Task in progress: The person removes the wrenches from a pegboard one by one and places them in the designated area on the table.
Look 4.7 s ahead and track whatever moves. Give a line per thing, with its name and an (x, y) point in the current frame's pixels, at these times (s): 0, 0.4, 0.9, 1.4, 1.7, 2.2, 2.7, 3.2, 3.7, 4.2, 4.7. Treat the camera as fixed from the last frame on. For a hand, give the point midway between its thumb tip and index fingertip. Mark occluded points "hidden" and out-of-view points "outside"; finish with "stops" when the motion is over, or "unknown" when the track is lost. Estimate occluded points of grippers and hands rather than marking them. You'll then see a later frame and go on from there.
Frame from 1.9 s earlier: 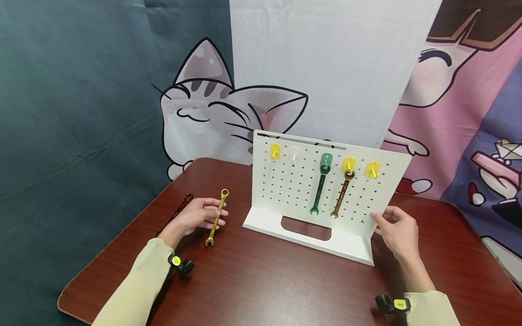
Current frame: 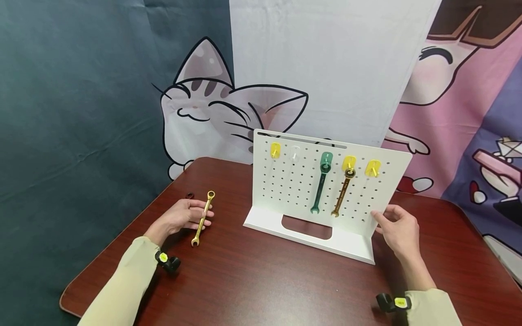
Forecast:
gold wrench: (204, 217) (201, 217) (198, 217) (197, 216) (196, 216) (196, 217) (193, 216) (191, 216) stops
left hand: (208, 211) (206, 211) (202, 211) (201, 211) (200, 211) (200, 211) (197, 211) (194, 211) stops

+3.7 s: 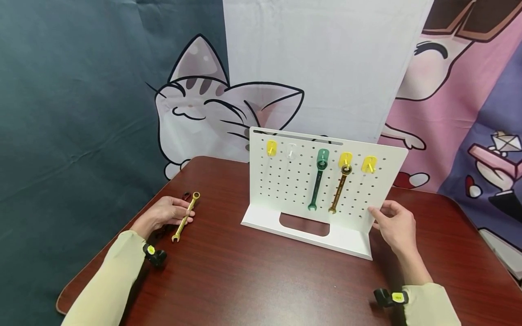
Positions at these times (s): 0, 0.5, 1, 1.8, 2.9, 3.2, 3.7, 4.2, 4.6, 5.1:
left hand: (189, 211) (188, 212) (187, 212) (182, 209) (203, 195) (209, 193) (213, 191) (218, 191) (224, 188) (231, 186)

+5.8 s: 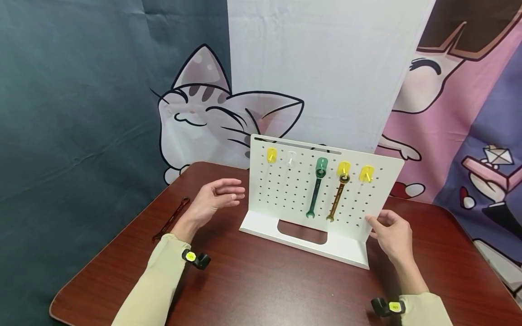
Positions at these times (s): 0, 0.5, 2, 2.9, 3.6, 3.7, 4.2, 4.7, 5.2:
left hand: (238, 190) (243, 190) (258, 191) (274, 194) (280, 195) (280, 195) (283, 195) (287, 196) (293, 197)

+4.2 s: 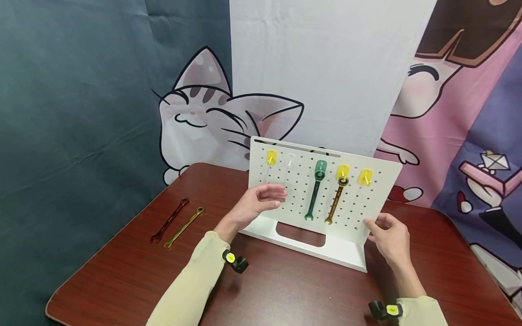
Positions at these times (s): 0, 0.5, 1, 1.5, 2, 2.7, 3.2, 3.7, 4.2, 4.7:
left hand: (282, 197) (286, 198) (292, 199) (297, 198) (302, 197) (310, 197) (314, 197) (319, 199) stops

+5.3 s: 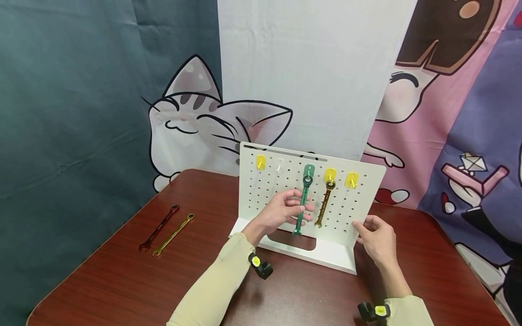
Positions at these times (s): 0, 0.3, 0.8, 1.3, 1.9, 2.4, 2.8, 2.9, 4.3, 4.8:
green wrench: (303, 206) (303, 206) (304, 207) (304, 206) (301, 206) (294, 210) (290, 213) (289, 214) (269, 222) (266, 222)
left hand: (309, 206) (309, 207) (310, 205) (311, 205) (308, 205) (300, 208) (295, 212) (294, 213) (273, 220) (271, 219)

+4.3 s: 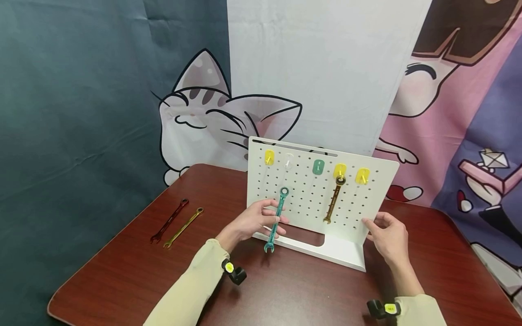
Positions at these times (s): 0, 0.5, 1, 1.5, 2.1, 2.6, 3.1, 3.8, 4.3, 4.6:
green wrench: (277, 218) (274, 218) (270, 220) (267, 221) (264, 222) (261, 224) (256, 225) (251, 225) (248, 226) (246, 227)
left hand: (281, 216) (279, 215) (275, 216) (271, 218) (268, 219) (265, 221) (259, 222) (255, 223) (252, 223) (250, 223)

